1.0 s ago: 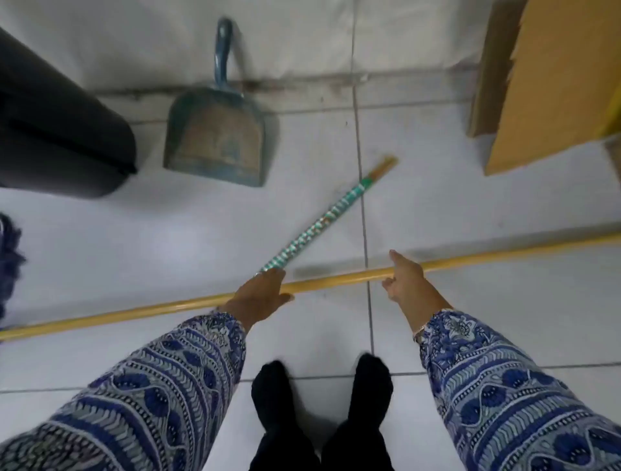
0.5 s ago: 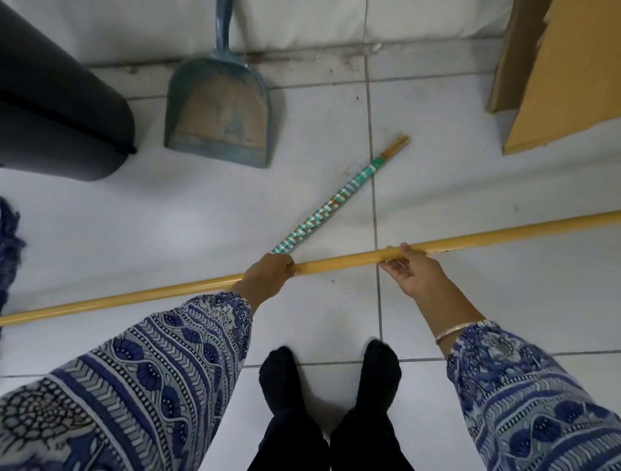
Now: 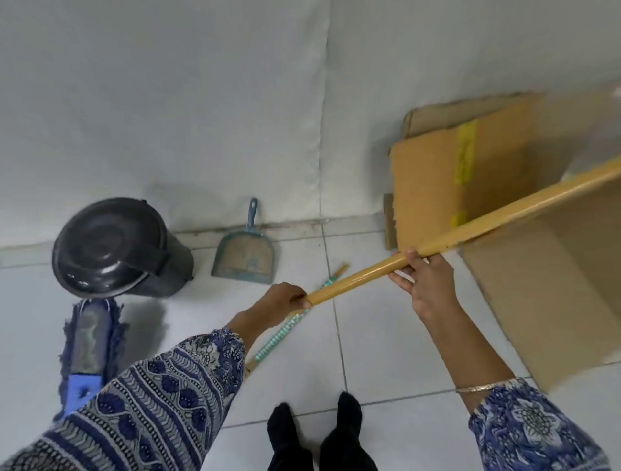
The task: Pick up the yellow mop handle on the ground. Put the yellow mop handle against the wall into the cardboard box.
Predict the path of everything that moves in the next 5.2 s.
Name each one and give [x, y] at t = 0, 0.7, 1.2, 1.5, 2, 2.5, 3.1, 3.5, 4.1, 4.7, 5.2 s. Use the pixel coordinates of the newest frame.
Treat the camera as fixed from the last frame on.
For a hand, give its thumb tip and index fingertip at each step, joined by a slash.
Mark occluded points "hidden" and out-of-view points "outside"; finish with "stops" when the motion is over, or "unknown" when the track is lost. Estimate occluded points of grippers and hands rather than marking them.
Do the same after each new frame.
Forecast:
yellow-handled blue mop: [351, 282] outside hidden hidden hidden outside outside outside outside outside outside
left hand: [309, 304]/[301, 311] outside/[619, 239] unknown

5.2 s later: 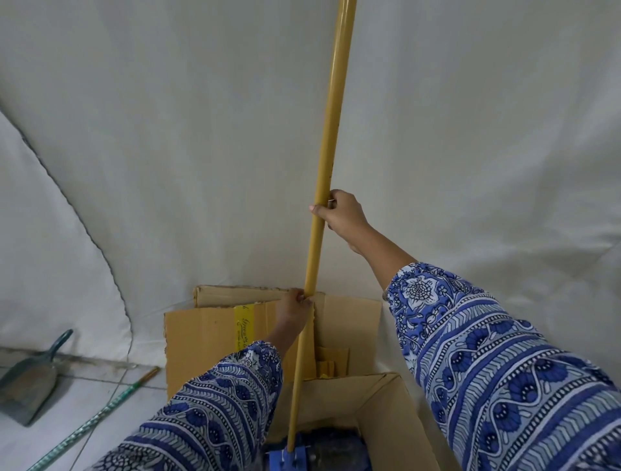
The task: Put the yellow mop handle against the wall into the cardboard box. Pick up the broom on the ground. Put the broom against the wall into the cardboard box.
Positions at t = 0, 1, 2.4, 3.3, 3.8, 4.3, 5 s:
yellow-handled blue mop: [314, 254] outside stops
straw broom with green striped handle: [53, 454] hidden outside outside [5, 390] [208, 422] [377, 425]
left hand: [309, 296]/[305, 293] [164, 315]/[166, 306] outside outside outside outside outside/[366, 455]
right hand: [309, 205]/[317, 206] [237, 222]/[266, 211] [69, 438]/[63, 446] outside outside outside/[18, 462] [394, 396]/[396, 387]

